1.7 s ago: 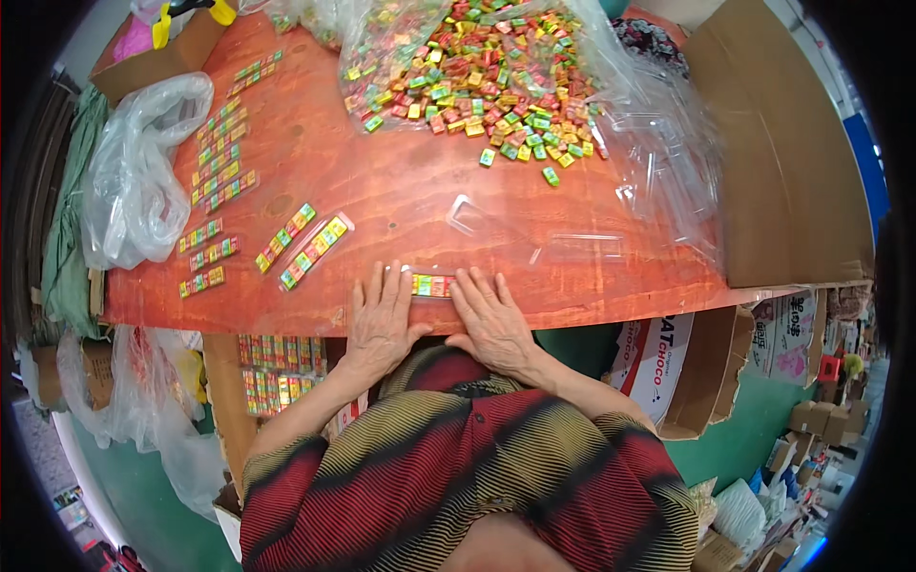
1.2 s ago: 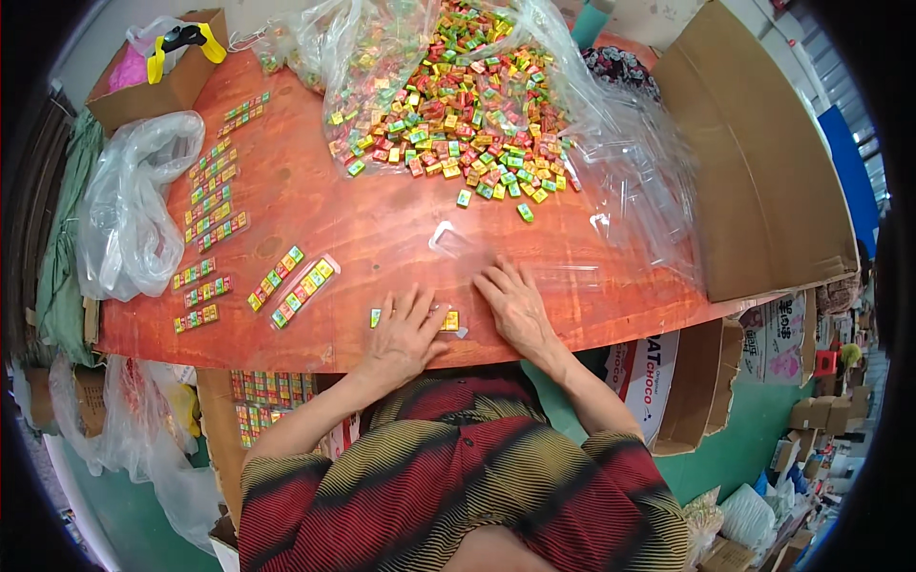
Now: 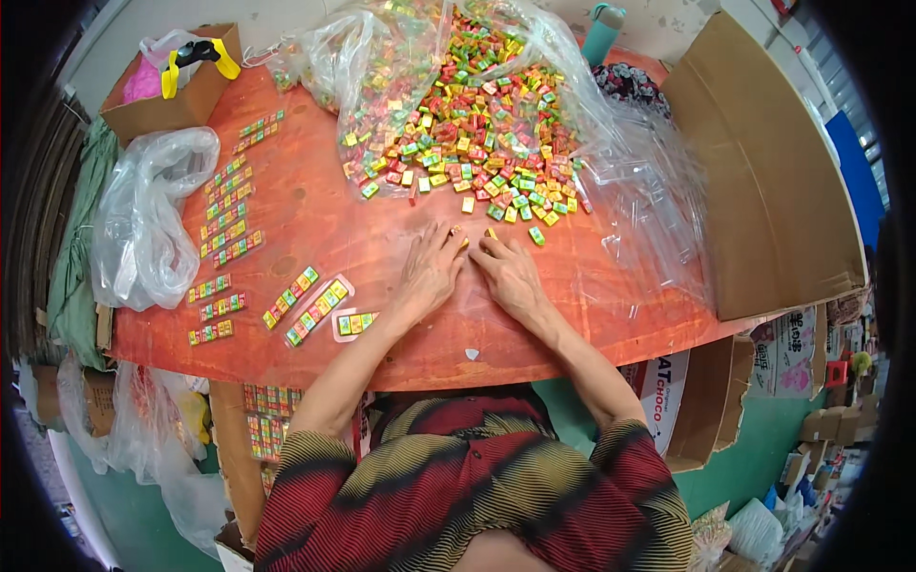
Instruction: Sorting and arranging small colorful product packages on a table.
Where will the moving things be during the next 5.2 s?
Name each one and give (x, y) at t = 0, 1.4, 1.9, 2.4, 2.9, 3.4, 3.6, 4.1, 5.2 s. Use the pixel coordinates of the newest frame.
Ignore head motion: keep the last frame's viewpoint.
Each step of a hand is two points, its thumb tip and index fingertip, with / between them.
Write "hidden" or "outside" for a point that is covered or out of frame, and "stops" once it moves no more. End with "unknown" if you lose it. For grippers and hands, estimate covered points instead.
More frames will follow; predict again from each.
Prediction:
row of small wrapped candies: (461, 240) (457, 243) (429, 240) (452, 243) (475, 246) (473, 248) (475, 249) (477, 250) (504, 276)
left hand: (462, 262)/(464, 233) (459, 260)/(463, 226) (413, 255)/(423, 220) (453, 266)/(453, 220) (474, 261)/(477, 239) (472, 262)/(475, 242) (474, 260)/(475, 240) (471, 261)/(473, 240) (492, 287)/(500, 264)
right hand: (488, 268)/(476, 252) (492, 214)/(497, 209) (433, 248)/(436, 230) (510, 252)/(510, 233) (507, 257)/(510, 241) (526, 241)/(522, 234) (506, 232)/(504, 227) (542, 252)/(532, 232) (525, 289)/(520, 268)

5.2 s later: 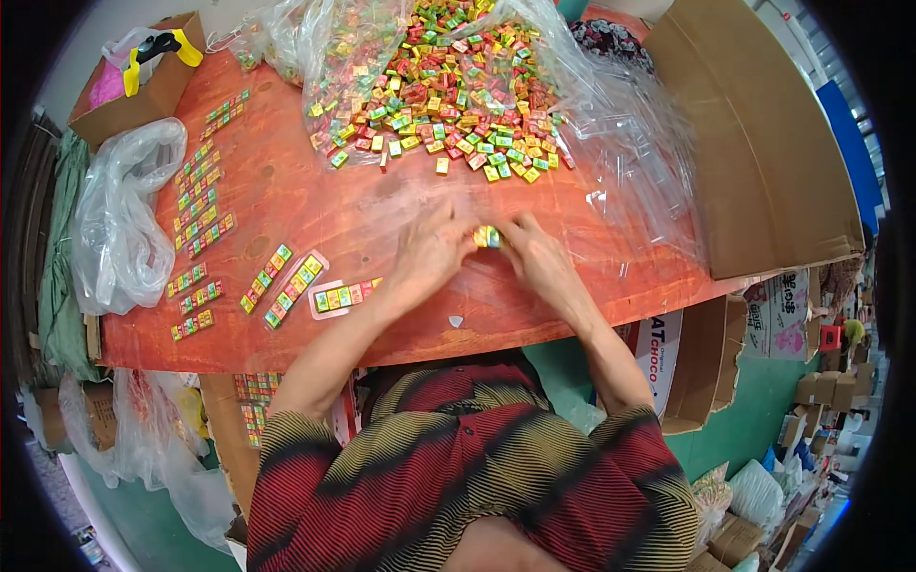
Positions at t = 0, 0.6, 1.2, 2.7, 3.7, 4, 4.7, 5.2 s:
clear plastic tray: (497, 290) (498, 292) (458, 275) (482, 271) (479, 261) (468, 258) (504, 282) (513, 279)
row of small wrapped candies: (485, 237) (495, 290) (457, 275) (483, 272) (477, 261) (487, 268) (509, 285) (519, 282)
left hand: (473, 250)/(480, 225) (476, 304)/(475, 269) (451, 267)/(463, 242) (462, 252)/(465, 235) (474, 244)/(478, 233) (465, 250)/(474, 238) (494, 280)/(501, 260) (498, 283)/(503, 261)
right hand: (508, 250)/(501, 228) (520, 327)/(519, 299) (479, 281)/(474, 256) (492, 290)/(493, 257) (487, 265)/(483, 255) (475, 267)/(470, 255) (538, 310)/(539, 290) (550, 304)/(545, 296)

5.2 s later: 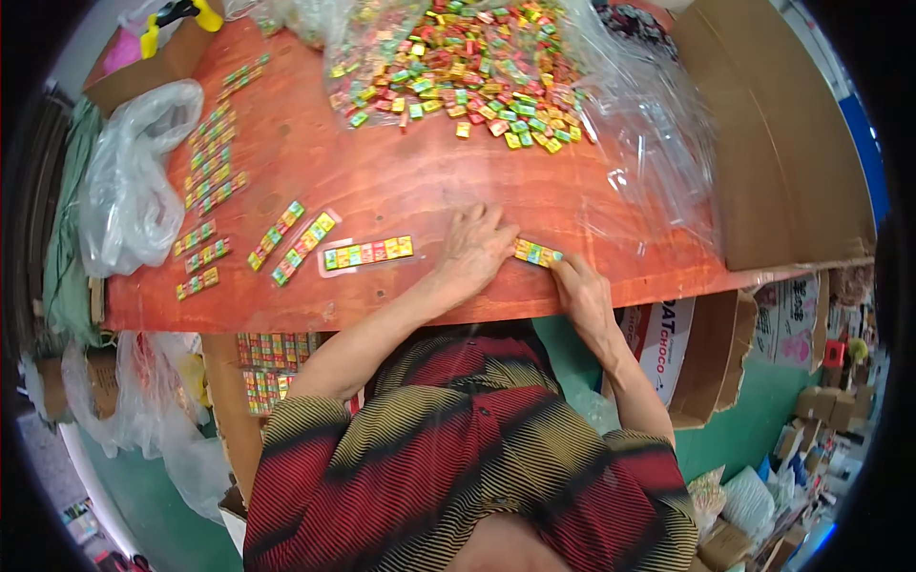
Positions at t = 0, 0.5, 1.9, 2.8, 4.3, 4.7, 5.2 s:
clear tray of colorful candies: (368, 253) (368, 253) (267, 244) (268, 224) (288, 133) (276, 125) (279, 123)
clear tray of colorful candies: (305, 246) (305, 246) (287, 194) (302, 140) (275, 91) stops
clear tray of colorful candies: (276, 235) (276, 235) (279, 175) (261, 88) stops
clear plastic tray: (527, 250) (462, 273) (294, 233) (299, 179) (277, 107) stops
row of small wrapped candies: (532, 253) (462, 273) (297, 232) (299, 179) (277, 107) stops
left hand: (512, 253)/(518, 231) (501, 290)/(502, 257) (357, 233)/(331, 188) (354, 168)/(324, 140) (304, 153)/(304, 140) (278, 150)/(277, 133) (461, 224)/(467, 189)
right hand: (563, 278)/(558, 270) (519, 295)/(507, 277) (336, 182)/(316, 167) (350, 121)/(335, 111) (380, 151)/(365, 133) (464, 236)/(456, 215) (574, 229)/(586, 206)

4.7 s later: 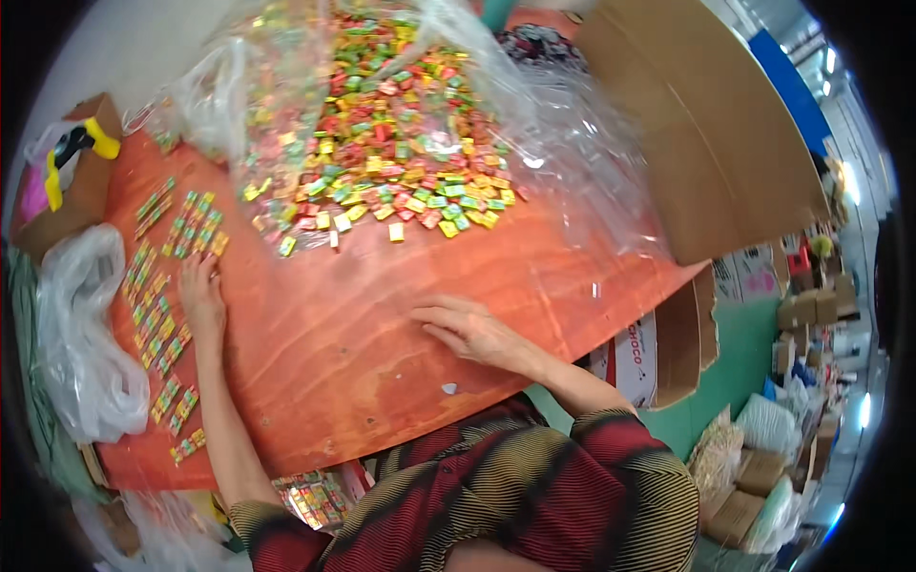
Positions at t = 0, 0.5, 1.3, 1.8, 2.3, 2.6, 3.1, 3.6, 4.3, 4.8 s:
clear plastic tray: hidden (545, 240) (450, 359) (443, 357) (440, 362) (432, 360) (436, 366) (424, 378) (397, 372) (391, 358)
clear plastic tray: hidden hidden hidden (550, 236) (535, 258) (541, 246) (535, 272) (524, 303) (538, 300) (551, 285)
left hand: (219, 277)/(213, 259) (423, 320)/(420, 287) (423, 378)/(412, 351) (449, 369)/(438, 328) (440, 371)/(426, 333) (434, 373)/(418, 335) (444, 373)/(427, 335) (424, 387)/(410, 354) (394, 380)/(383, 351) (393, 363)/(379, 330)
right hand: (431, 335)/(417, 318) (528, 284)/(534, 259) (497, 300)/(494, 292) (545, 279)/(542, 256) (536, 276)/(541, 259) (537, 269)/(539, 244) (523, 291)/(522, 281) (533, 305)/(530, 287) (467, 337)/(456, 318) (551, 278)/(556, 256)

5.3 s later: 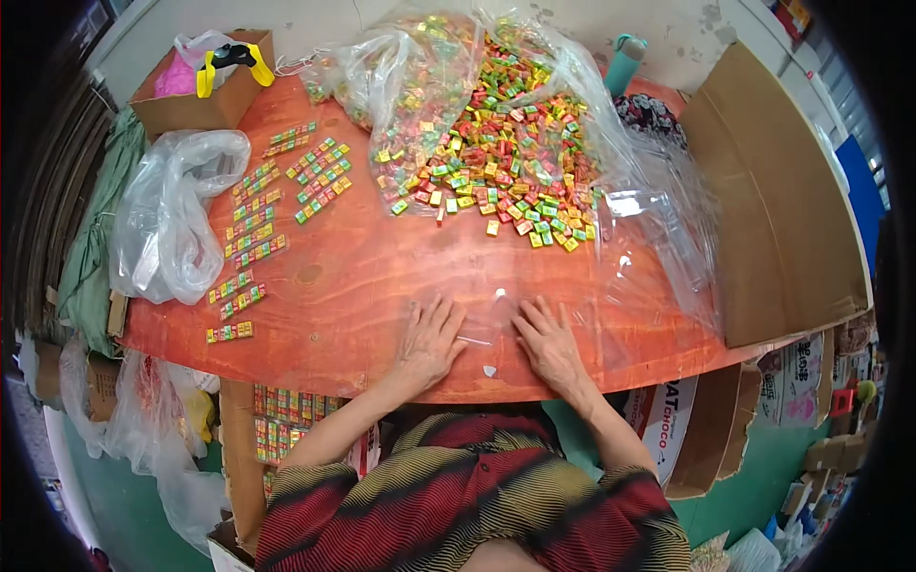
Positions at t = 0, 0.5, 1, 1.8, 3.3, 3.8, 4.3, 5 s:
left hand: (464, 342)/(461, 306) (473, 190)/(474, 168) (459, 244)/(467, 208) (435, 264)/(434, 257) (436, 264)/(434, 251) (433, 259)/(429, 253) (437, 255)/(434, 247) (433, 276)/(427, 258)
right hand: (526, 341)/(521, 319) (504, 202)/(500, 183) (488, 238)/(477, 213) (457, 266)/(452, 259) (490, 271)/(493, 263) (453, 267)/(455, 264) (470, 278)/(476, 270) (455, 273)/(461, 262)

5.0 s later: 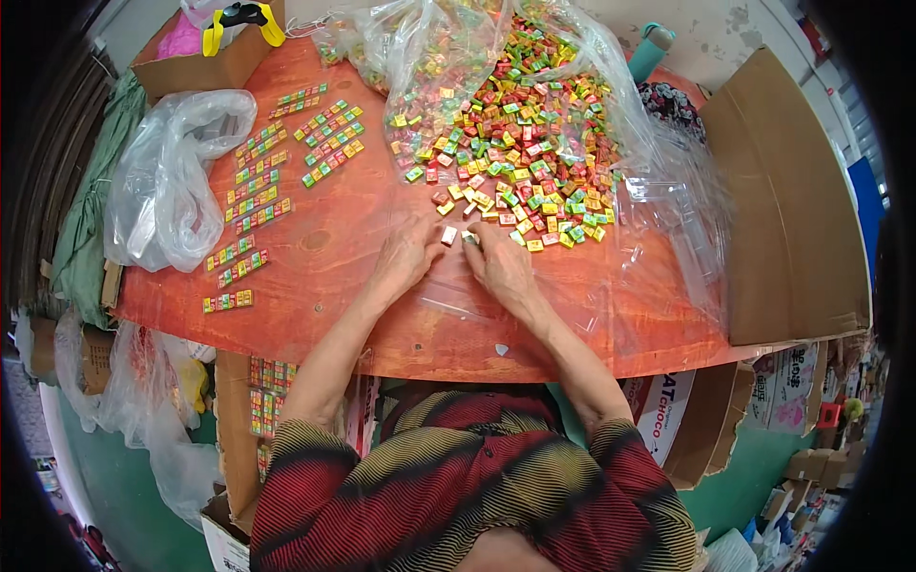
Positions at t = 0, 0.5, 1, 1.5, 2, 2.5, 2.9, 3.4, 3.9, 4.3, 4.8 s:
row of small wrapped candies: (448, 236) (441, 243) (460, 245) (475, 243) (476, 244) (489, 253) (491, 260) (494, 261) (488, 261) (474, 253) (467, 253)
red wrapped candy: hidden hidden hidden hidden hidden hidden (545, 239) (539, 240) (517, 263) (517, 263) (492, 259)
left hand: (445, 247)/(440, 227) (438, 259)/(439, 225) (468, 265)/(471, 226) (482, 259)/(487, 235) (482, 259)/(488, 235) (491, 266)/(498, 240) (486, 273)/(495, 251) (489, 273)/(494, 250) (487, 274)/(493, 251) (474, 267)/(478, 245) (467, 266)/(473, 243)
right hand: (470, 245)/(477, 234) (455, 238)/(463, 229) (500, 244)/(499, 225) (539, 247)/(538, 240) (530, 253)/(530, 245) (507, 260)/(498, 242) (512, 269)/(510, 247) (534, 250)/(541, 244) (540, 237)/(536, 229) (537, 252)/(539, 242) (506, 274)/(510, 243)

